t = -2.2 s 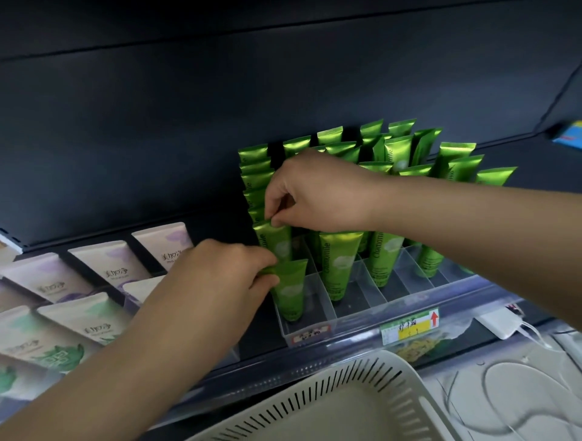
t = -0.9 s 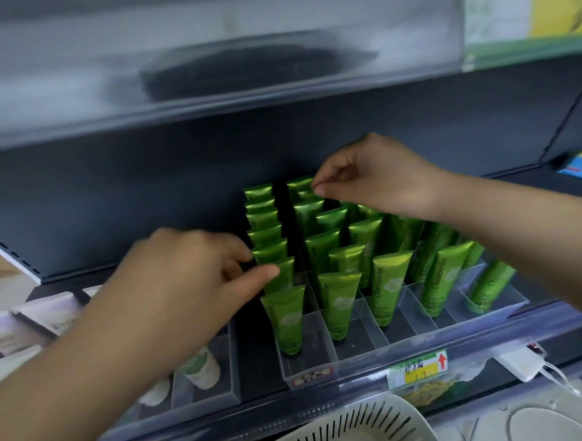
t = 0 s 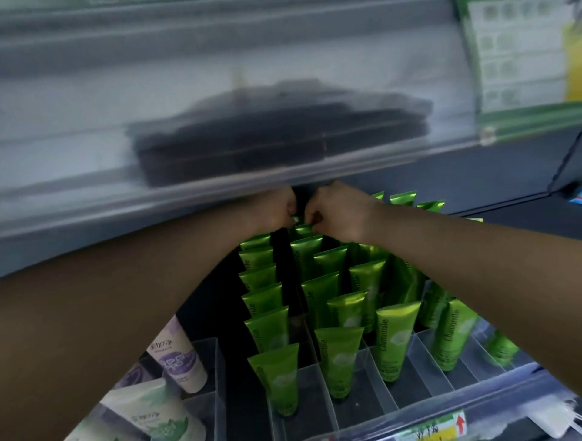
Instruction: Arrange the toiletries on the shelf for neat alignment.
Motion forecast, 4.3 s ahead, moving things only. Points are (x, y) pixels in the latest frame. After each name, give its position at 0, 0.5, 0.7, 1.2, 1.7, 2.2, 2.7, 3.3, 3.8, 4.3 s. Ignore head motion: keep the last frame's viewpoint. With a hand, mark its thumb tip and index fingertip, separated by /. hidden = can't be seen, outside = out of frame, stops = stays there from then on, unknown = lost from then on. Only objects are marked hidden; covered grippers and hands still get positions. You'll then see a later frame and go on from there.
green hand cream tube: (348, 310) (348, 310) (348, 310) (348, 310) (348, 310) (348, 310) (348, 310) (348, 310) (344, 310) (335, 312)
green hand cream tube: (331, 260) (331, 260) (331, 260) (331, 260) (325, 261) (310, 267) (307, 266) (319, 265) hidden hidden
left hand: (293, 221)/(295, 219) (284, 219)/(278, 220) (286, 218)/(284, 218) (298, 208)/(301, 207) (300, 244)/(301, 237) (290, 244)/(294, 244) (293, 242)/(292, 245) (318, 261)/(319, 252) (320, 282)/(324, 270) (311, 277)/(317, 265)
right hand: (315, 222)/(301, 223) (301, 224)/(291, 223) (302, 224)/(293, 224) (317, 214)/(310, 214) (324, 256)/(313, 249) (306, 261)/(297, 254) (306, 263)/(295, 253) (335, 267)/(321, 257) (344, 298)/(329, 289) (332, 299)/(323, 294)

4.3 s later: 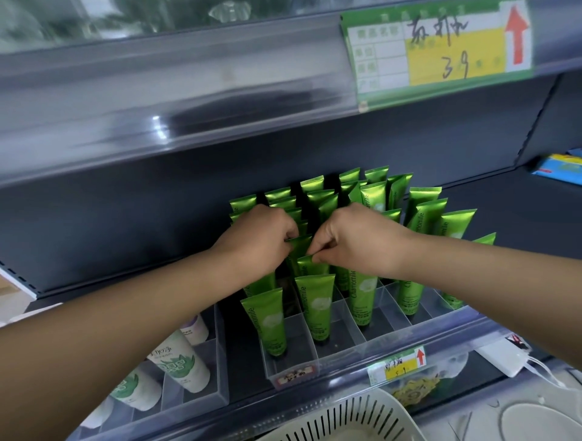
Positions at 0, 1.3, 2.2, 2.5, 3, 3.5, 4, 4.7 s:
green hand cream tube: hidden hidden hidden hidden hidden hidden (367, 246) (348, 250)
left hand: (293, 241)/(298, 232) (298, 232)/(305, 220) (316, 277)/(317, 271) (313, 273)/(313, 272) (339, 270)/(326, 265) (346, 216)/(344, 205) (339, 230)/(341, 227) (331, 226)/(328, 226)
right hand: (310, 256)/(303, 253) (332, 236)/(321, 230) (359, 260)/(349, 257) (359, 260)/(349, 257) (366, 245)/(360, 239) (383, 224)/(357, 218) (362, 235)/(350, 235) (345, 237)/(334, 236)

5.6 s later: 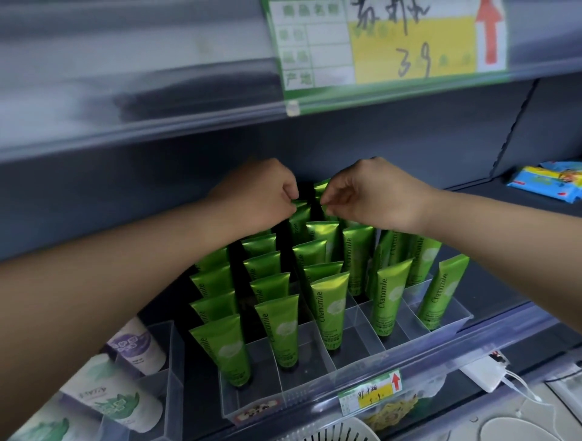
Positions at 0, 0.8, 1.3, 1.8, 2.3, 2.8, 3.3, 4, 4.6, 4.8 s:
green hand cream tube: (323, 233) (318, 233) (305, 236) stops
left hand: (292, 206)/(299, 200) (295, 214)/(301, 208) (287, 208)/(292, 213) (286, 210)/(296, 213) (284, 211)/(295, 207) (270, 184)/(276, 176) (277, 192)/(271, 191) (274, 190)/(273, 191) (271, 189)/(278, 189) (279, 176)/(286, 172)
right hand: (327, 209)/(320, 204) (317, 223)/(307, 221) (303, 227)/(293, 224) (302, 231)/(293, 224) (320, 196)/(311, 191) (303, 189)/(293, 183) (293, 200)/(282, 200) (289, 203)/(278, 203) (301, 185)/(290, 180) (327, 166)/(317, 164)

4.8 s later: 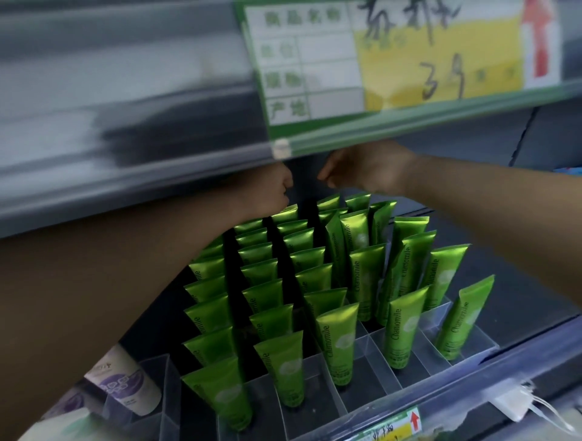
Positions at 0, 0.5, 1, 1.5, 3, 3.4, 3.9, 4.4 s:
green hand cream tube: (356, 230) (356, 230) (356, 230) (356, 230) (360, 238) (349, 242) (351, 243) (356, 243)
left hand: (280, 194)/(287, 190) (328, 194)/(321, 194) (320, 198)/(324, 200) (313, 198)/(320, 201) (329, 220)/(327, 216) (333, 220)/(327, 220) (335, 221)/(329, 217) (320, 214)/(320, 213)
right hand: (329, 183)/(319, 182) (343, 202)/(329, 204) (347, 197)/(330, 204) (348, 200)/(331, 206) (355, 222)/(344, 224) (347, 228)/(337, 226) (349, 234)/(338, 227) (375, 210)/(366, 208)

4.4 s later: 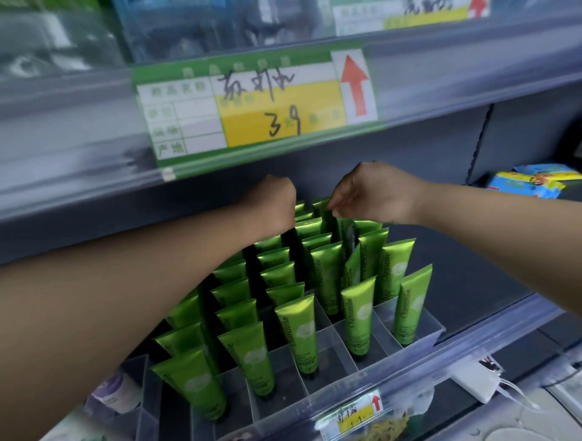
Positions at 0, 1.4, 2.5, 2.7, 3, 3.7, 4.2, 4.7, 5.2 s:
green hand cream tube: (411, 305) (411, 305) (411, 305) (410, 306) (406, 307) (389, 298) stops
left hand: (286, 218)/(287, 217) (316, 248)/(317, 245) (342, 247)/(343, 250) (369, 273)/(354, 277) (355, 283)/(347, 284) (347, 281)/(344, 284) (360, 278)/(346, 277) (335, 194)/(333, 194) (323, 201)/(321, 195)
right hand: (332, 212)/(324, 210) (331, 259)/(322, 258) (388, 248)/(384, 249) (410, 279)/(395, 271) (411, 274)/(400, 273) (394, 265)/(384, 264) (389, 262)/(377, 255) (385, 192)/(372, 192) (363, 200)/(348, 199)

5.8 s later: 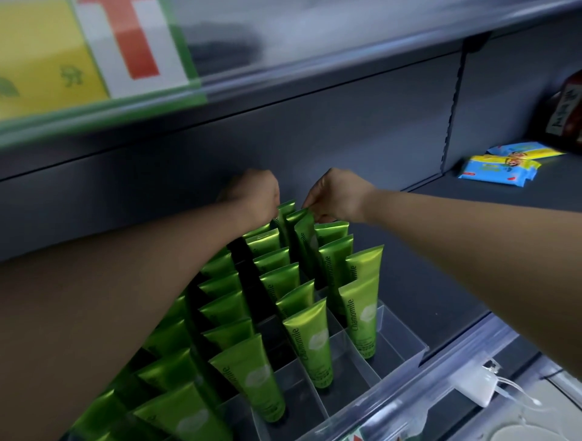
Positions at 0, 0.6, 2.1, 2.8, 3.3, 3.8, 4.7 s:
green hand cream tube: (331, 231) (331, 231) (331, 231) (327, 234) (320, 236) (314, 241) hidden
left hand: (275, 211)/(278, 208) (270, 208)/(273, 207) (281, 205)/(287, 209) (307, 219)/(298, 219) (293, 217)/(298, 218) (294, 218)/(296, 219) (330, 246)/(322, 247)
right hand: (316, 210)/(305, 210) (312, 211)/(302, 210) (324, 212)/(319, 214) (329, 230)/(323, 226) (324, 229)/(317, 227) (316, 232)/(307, 227) (362, 247)/(358, 246)

